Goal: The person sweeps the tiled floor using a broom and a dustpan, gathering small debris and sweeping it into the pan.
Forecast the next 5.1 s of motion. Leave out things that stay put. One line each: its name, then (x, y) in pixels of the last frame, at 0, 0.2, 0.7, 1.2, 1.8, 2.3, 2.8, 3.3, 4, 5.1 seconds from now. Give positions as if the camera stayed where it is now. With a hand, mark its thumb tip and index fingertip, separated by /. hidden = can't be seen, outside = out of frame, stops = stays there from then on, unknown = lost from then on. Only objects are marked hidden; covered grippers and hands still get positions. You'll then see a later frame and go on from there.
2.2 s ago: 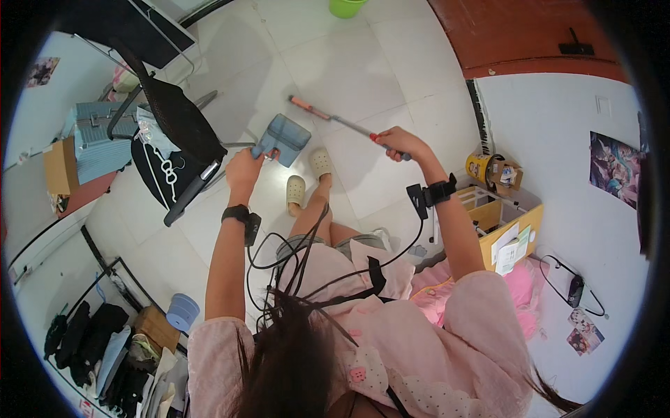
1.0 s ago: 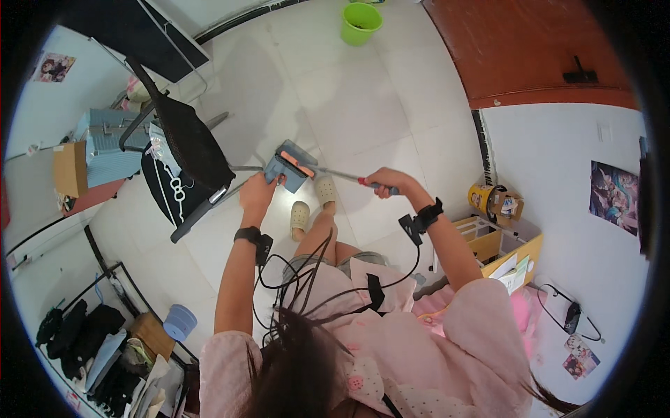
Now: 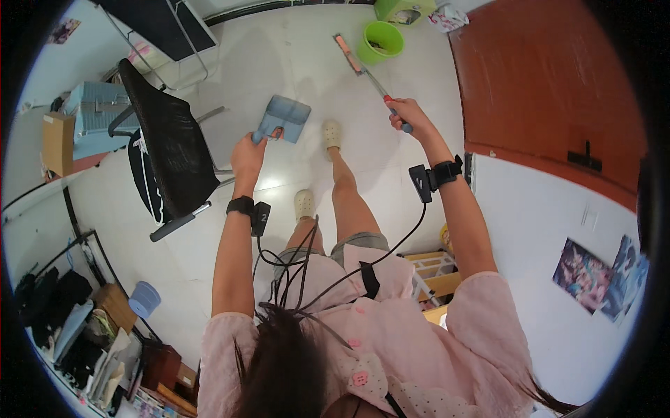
broom with orange head: (373, 79) (349, 49) (312, 35) (321, 89) (303, 94) (313, 156) (317, 223) (309, 197) (293, 150) (295, 138)
blue long-handled dustpan: (282, 121) (276, 108) (264, 90) (266, 109) (274, 167) (310, 234) (339, 258) (339, 256) (311, 216) (303, 221)
left hand: (266, 139)/(255, 139) (261, 130)/(250, 130) (258, 117)/(248, 118) (274, 134)/(263, 131) (304, 230)/(290, 229) (354, 282)/(345, 286) (388, 299)/(384, 303) (387, 297)/(385, 302) (346, 267)/(340, 270) (325, 230)/(313, 231)
right hand: (387, 102)/(392, 109) (368, 63)/(371, 69) (324, 43)/(329, 49) (356, 80)/(355, 87) (360, 80)/(350, 76) (334, 135)/(340, 131) (322, 200)/(326, 195) (323, 157)/(322, 154) (313, 99)/(308, 94) (324, 123)/(321, 122)

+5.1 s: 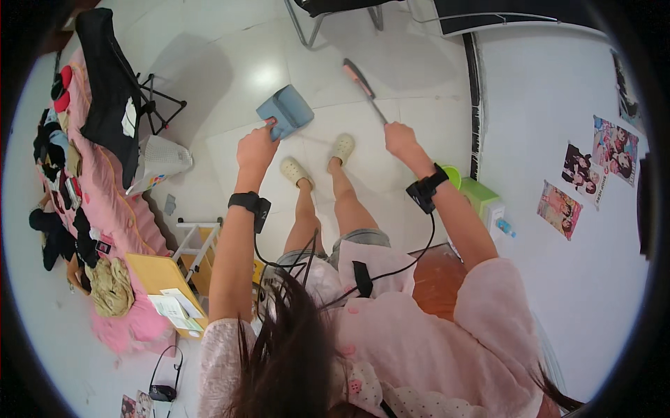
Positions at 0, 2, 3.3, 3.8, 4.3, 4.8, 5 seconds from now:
broom with orange head: (375, 107) (337, 134) (328, 164) (337, 137) (318, 165) (349, 153) (378, 138)
blue long-handled dustpan: (284, 114) (279, 146) (272, 157) (272, 156) (269, 158) (276, 160) (294, 152)
left hand: (275, 141)/(271, 127) (263, 146)/(257, 142) (259, 147)/(250, 142) (252, 149)/(244, 144) (253, 153)/(246, 147) (259, 157)/(253, 154) (276, 150)/(269, 143)
right hand: (391, 137)/(390, 134) (366, 166)/(363, 165) (374, 169)/(374, 167) (358, 172)/(358, 166) (342, 188)/(342, 186) (386, 187)/(386, 183) (409, 186)/(410, 180)

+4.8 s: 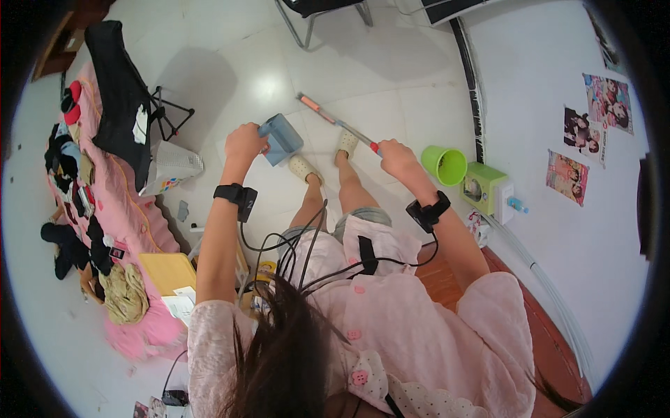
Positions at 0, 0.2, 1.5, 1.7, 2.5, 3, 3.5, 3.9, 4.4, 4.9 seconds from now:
broom with orange head: (347, 127) (373, 112) (496, 133) (496, 130) (464, 122) (466, 132) (466, 126) (494, 142) (513, 163) (513, 160)
blue long-handled dustpan: (278, 140) (295, 131) (460, 89) (465, 89) (464, 84) (461, 81) (468, 87) (472, 95) (484, 89) (485, 73)
left hand: (262, 138)/(257, 137) (278, 129)/(271, 124) (441, 81)/(438, 72) (449, 82)/(445, 73) (440, 74)/(436, 65) (453, 85)/(445, 76) (462, 94)/(455, 85) (457, 78)/(450, 68) (474, 53)/(465, 40) (471, 48)/(466, 38)
right hand: (385, 156)/(385, 153) (409, 155)/(409, 150) (490, 166)/(491, 166) (491, 156)/(491, 156) (450, 153)/(448, 154) (453, 174)/(454, 171) (457, 155)/(455, 160) (495, 177)/(489, 180) (507, 174)/(506, 174) (508, 171)/(506, 171)

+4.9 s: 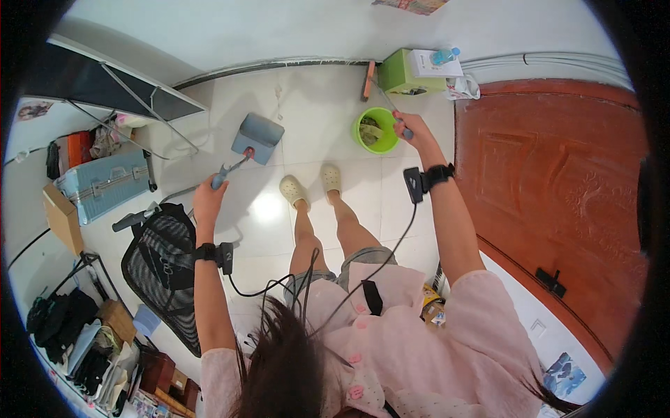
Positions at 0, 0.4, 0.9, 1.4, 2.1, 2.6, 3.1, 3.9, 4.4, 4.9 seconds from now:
broom with orange head: (383, 94) (307, 92) (333, 88) (254, 90) (336, 87) (296, 84) (303, 84) (292, 92) (312, 95) (305, 110)
blue long-handled dustpan: (256, 141) (255, 139) (246, 142) (240, 143) (238, 146) (242, 145) (239, 145) (238, 146) (241, 143) (242, 136)
right hand: (398, 111)/(396, 115) (342, 116)/(343, 121) (360, 108)/(363, 113) (286, 92)/(288, 97) (374, 101)/(369, 104) (356, 90)/(357, 98) (343, 90)/(345, 96) (323, 121)/(327, 124) (354, 151)/(362, 147) (342, 169)/(346, 169)

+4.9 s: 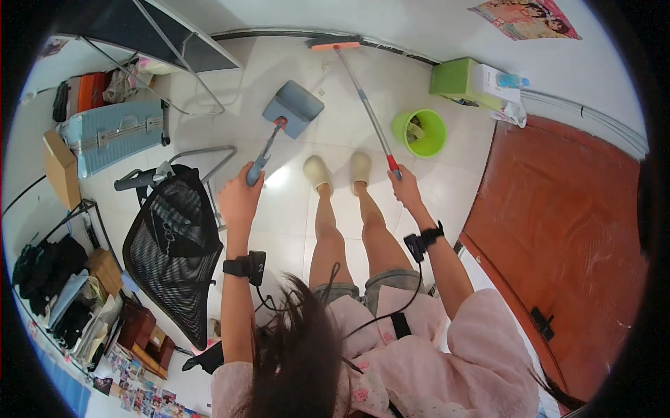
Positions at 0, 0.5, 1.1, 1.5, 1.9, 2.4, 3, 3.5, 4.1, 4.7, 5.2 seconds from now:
broom with orange head: (363, 97) (357, 88) (340, 87) (322, 82) (309, 76) (307, 86) (268, 76) (341, 90) (299, 75) (337, 82) (363, 91)
left hand: (263, 175)/(250, 165) (259, 175)/(247, 166) (258, 182)/(246, 172) (257, 183)/(246, 173) (256, 183)/(243, 173) (256, 186)/(244, 176) (256, 192)/(243, 182) (254, 192)/(243, 181) (253, 195)/(241, 184) (253, 195)/(241, 185) (257, 190)/(246, 180)
right hand: (390, 172)/(393, 173) (385, 166)/(388, 156) (373, 163)/(375, 153) (358, 153)/(360, 142) (347, 140)/(349, 131) (345, 158)/(348, 146) (304, 139)/(308, 129) (370, 168)/(374, 157) (343, 135)/(346, 124) (380, 150)/(381, 137) (400, 163)/(401, 151)

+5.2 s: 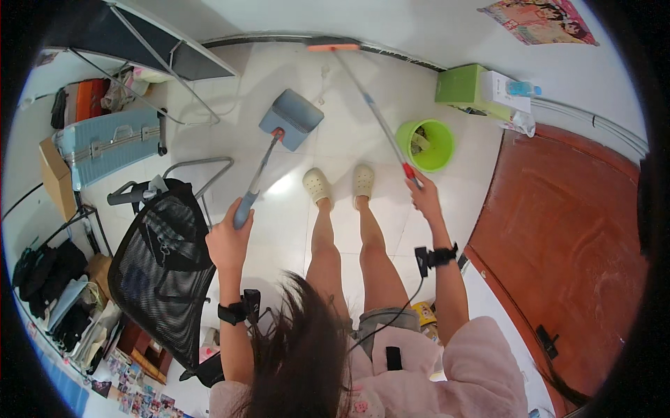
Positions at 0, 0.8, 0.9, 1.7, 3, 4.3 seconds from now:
broom with orange head: (370, 100) (359, 92) (367, 93) (258, 72) (304, 77) (320, 84)
blue long-handled dustpan: (289, 122) (296, 118) (293, 119) (273, 116) (269, 117) (280, 119)
right hand: (408, 181)/(410, 167) (401, 177)/(402, 163) (406, 179)/(408, 165) (300, 114)/(299, 109) (352, 113)/(348, 103) (372, 123)/(367, 110)

